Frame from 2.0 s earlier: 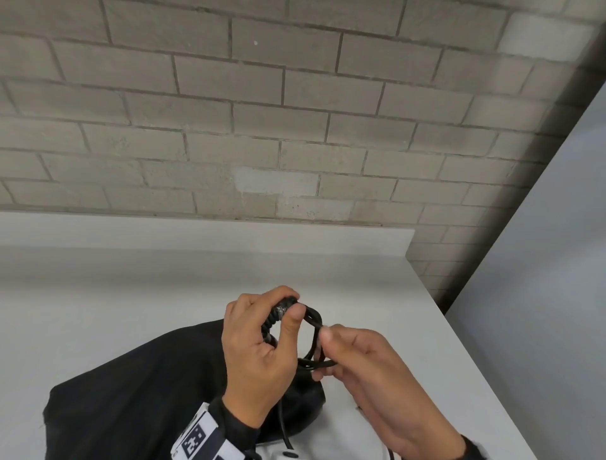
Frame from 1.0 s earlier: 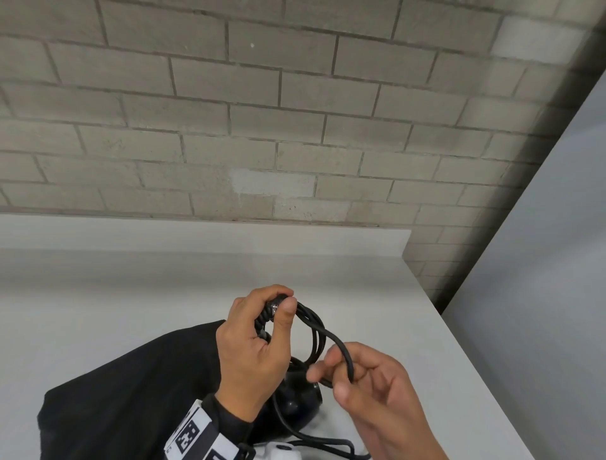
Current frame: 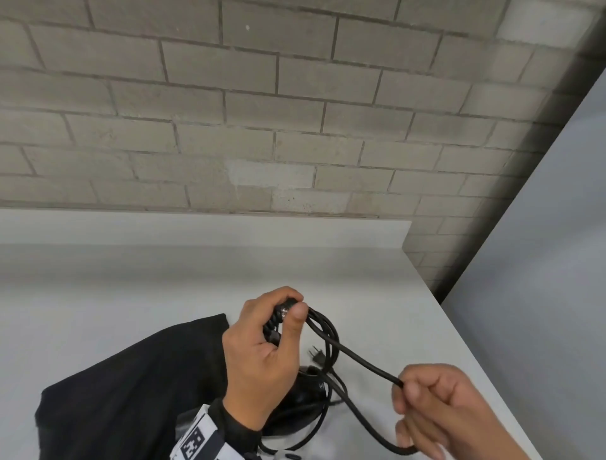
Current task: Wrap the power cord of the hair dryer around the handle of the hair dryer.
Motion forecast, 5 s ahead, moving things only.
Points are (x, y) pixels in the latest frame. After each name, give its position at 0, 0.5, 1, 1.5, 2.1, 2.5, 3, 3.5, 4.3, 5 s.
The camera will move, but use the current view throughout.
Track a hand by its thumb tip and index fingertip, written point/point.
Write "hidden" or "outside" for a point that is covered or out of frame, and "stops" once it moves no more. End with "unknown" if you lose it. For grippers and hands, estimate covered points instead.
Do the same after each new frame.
black hair dryer with power cord: (297, 384) (288, 381) (285, 383) (276, 371) (278, 373) (272, 380) (279, 377) (271, 374) (271, 373) (271, 385)
left hand: (301, 306)/(304, 295) (280, 292)/(282, 286) (278, 292)/(280, 286) (267, 273)/(270, 273) (273, 277)/(275, 279) (274, 277)/(277, 280) (282, 280)/(284, 280) (274, 270)/(278, 271) (274, 270)/(276, 273) (276, 276)/(277, 278)
right hand: (406, 389)/(399, 410) (347, 437)/(362, 390) (294, 358)/(290, 340) (490, 344)/(458, 345) (463, 354)/(469, 356) (278, 369)/(277, 365) (369, 303)/(336, 308) (332, 367)/(332, 369) outside/(411, 422) (274, 338)/(261, 353)

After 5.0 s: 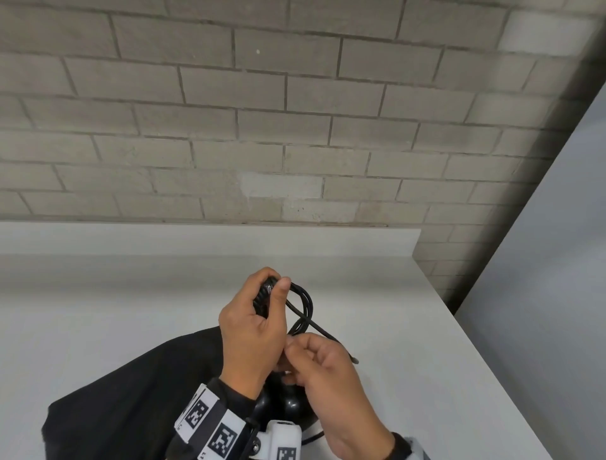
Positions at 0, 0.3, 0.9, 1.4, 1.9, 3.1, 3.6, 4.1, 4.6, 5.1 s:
black hair dryer with power cord: (280, 387) (279, 376) (287, 381) (270, 376) (273, 378) (278, 385) (281, 389) (278, 393) (282, 392) (285, 387)
left hand: (285, 281)/(286, 284) (285, 286)/(285, 286) (295, 292)/(296, 290) (278, 285)/(278, 284) (280, 287)/(280, 286) (288, 316)/(288, 306) (284, 317)/(289, 304) (289, 312)/(290, 312) (288, 308)/(286, 304) (291, 306)/(282, 279)
right hand: (283, 342)/(271, 357) (330, 346)/(317, 354) (402, 410)/(384, 398) (406, 406)/(405, 432) (321, 362)/(332, 317) (300, 312)/(293, 317) (287, 362)/(289, 358) (291, 358)/(310, 333) (292, 345)/(283, 360) (312, 347)/(296, 349)

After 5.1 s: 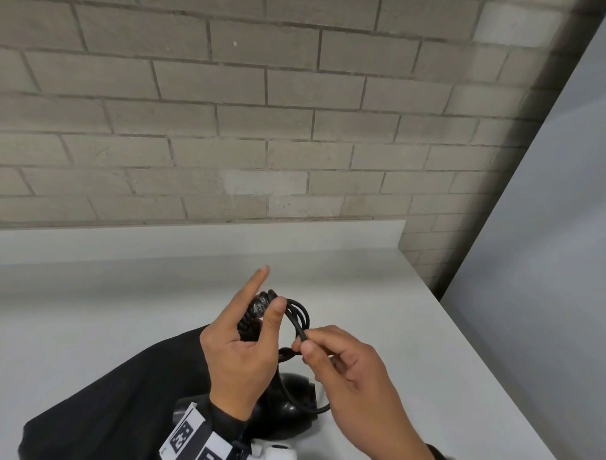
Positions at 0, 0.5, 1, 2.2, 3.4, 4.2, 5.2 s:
black hair dryer with power cord: (280, 384) (280, 389) (277, 391) (267, 381) stops
left hand: (282, 303)/(272, 276) (279, 300)/(282, 298) (282, 300)/(283, 297) (270, 285)/(271, 283) (268, 289)/(267, 287) (267, 282)/(267, 284) (268, 278)/(267, 281)
right hand: (305, 343)/(289, 346) (320, 343)/(321, 389) (335, 384)/(332, 414) (342, 439)/(366, 440) (353, 424)/outside (357, 377)/(358, 365) (387, 328)/(394, 327)

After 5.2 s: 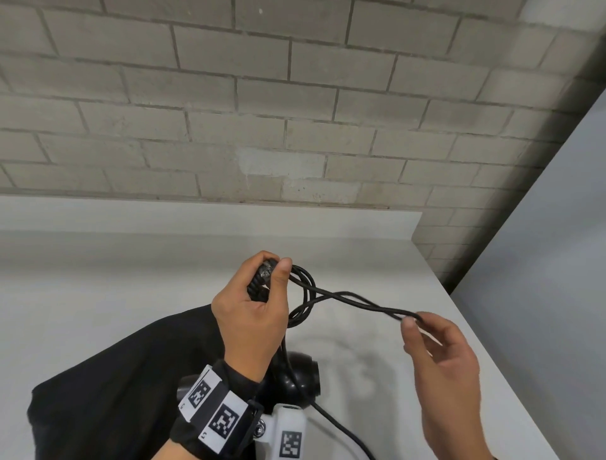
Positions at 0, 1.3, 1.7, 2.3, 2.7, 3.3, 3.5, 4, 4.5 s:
black hair dryer with power cord: (282, 364) (281, 365) (275, 361) (274, 360) (266, 360) (265, 358) (265, 360) (267, 361) (266, 368)
left hand: (286, 261)/(284, 264) (291, 265)/(289, 269) (279, 257)/(278, 256) (270, 260)/(269, 262) (266, 262)/(265, 262) (266, 260)/(266, 263) (267, 263)/(267, 266) (269, 266)/(269, 267) (294, 295)/(277, 277)
right hand: (404, 321)/(411, 320) (349, 398)/(350, 396) outside (331, 394)/(327, 377) (293, 323)/(278, 329) (384, 432)/(391, 444) (363, 379)/(356, 355) (320, 297)/(315, 296) (282, 247)/(277, 258)

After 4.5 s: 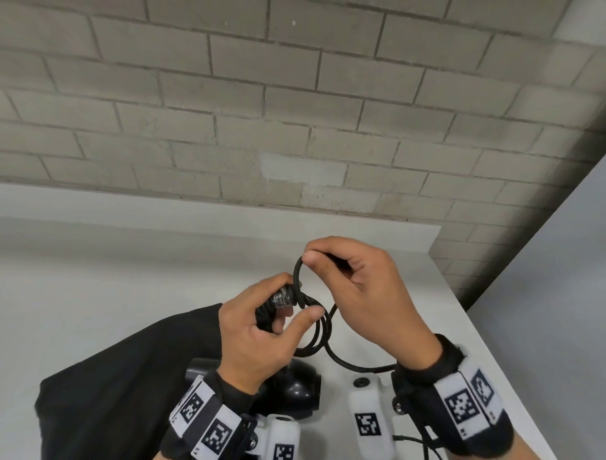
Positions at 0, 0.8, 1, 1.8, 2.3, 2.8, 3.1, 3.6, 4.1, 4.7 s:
left hand: (317, 303)/(299, 283) (292, 288)/(290, 280) (302, 294)/(297, 277) (294, 284)/(297, 282) (299, 286)/(297, 280) (292, 282)/(289, 280) (288, 276)/(282, 273) (299, 279)/(292, 273) (296, 271)/(290, 271) (298, 273)/(297, 275)
right hand: (307, 254)/(301, 264) (295, 337)/(292, 318) (303, 329)/(302, 325) (307, 323)/(329, 294) (305, 320)/(298, 315) (328, 293)/(323, 324) (310, 319)/(307, 319) (348, 294)/(338, 317) (280, 359)/(286, 336) (393, 342)/(362, 340)

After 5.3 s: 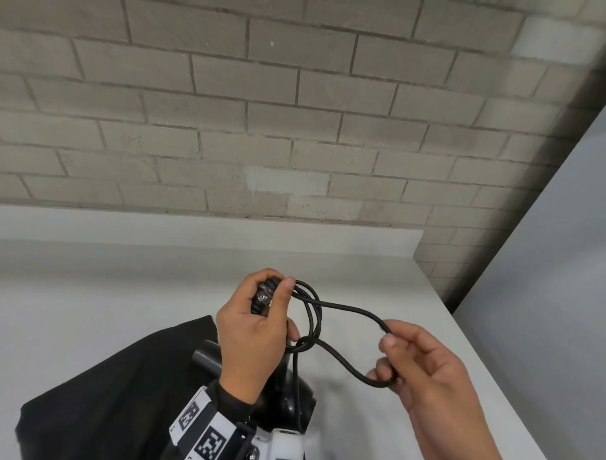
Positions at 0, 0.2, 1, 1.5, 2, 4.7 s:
black hair dryer with power cord: (280, 377) (273, 376) (265, 374) (262, 373) (265, 372) (273, 371)
left hand: (291, 284)/(286, 283) (276, 280)/(274, 278) (260, 275)/(257, 275) (254, 276)/(254, 277) (259, 277)/(257, 279) (277, 286)/(271, 279)
right hand: (391, 350)/(376, 328) (371, 369)/(377, 305) (372, 410)/(376, 423) (342, 299)/(336, 304) (273, 366)/(292, 340) (314, 421)/(303, 401)

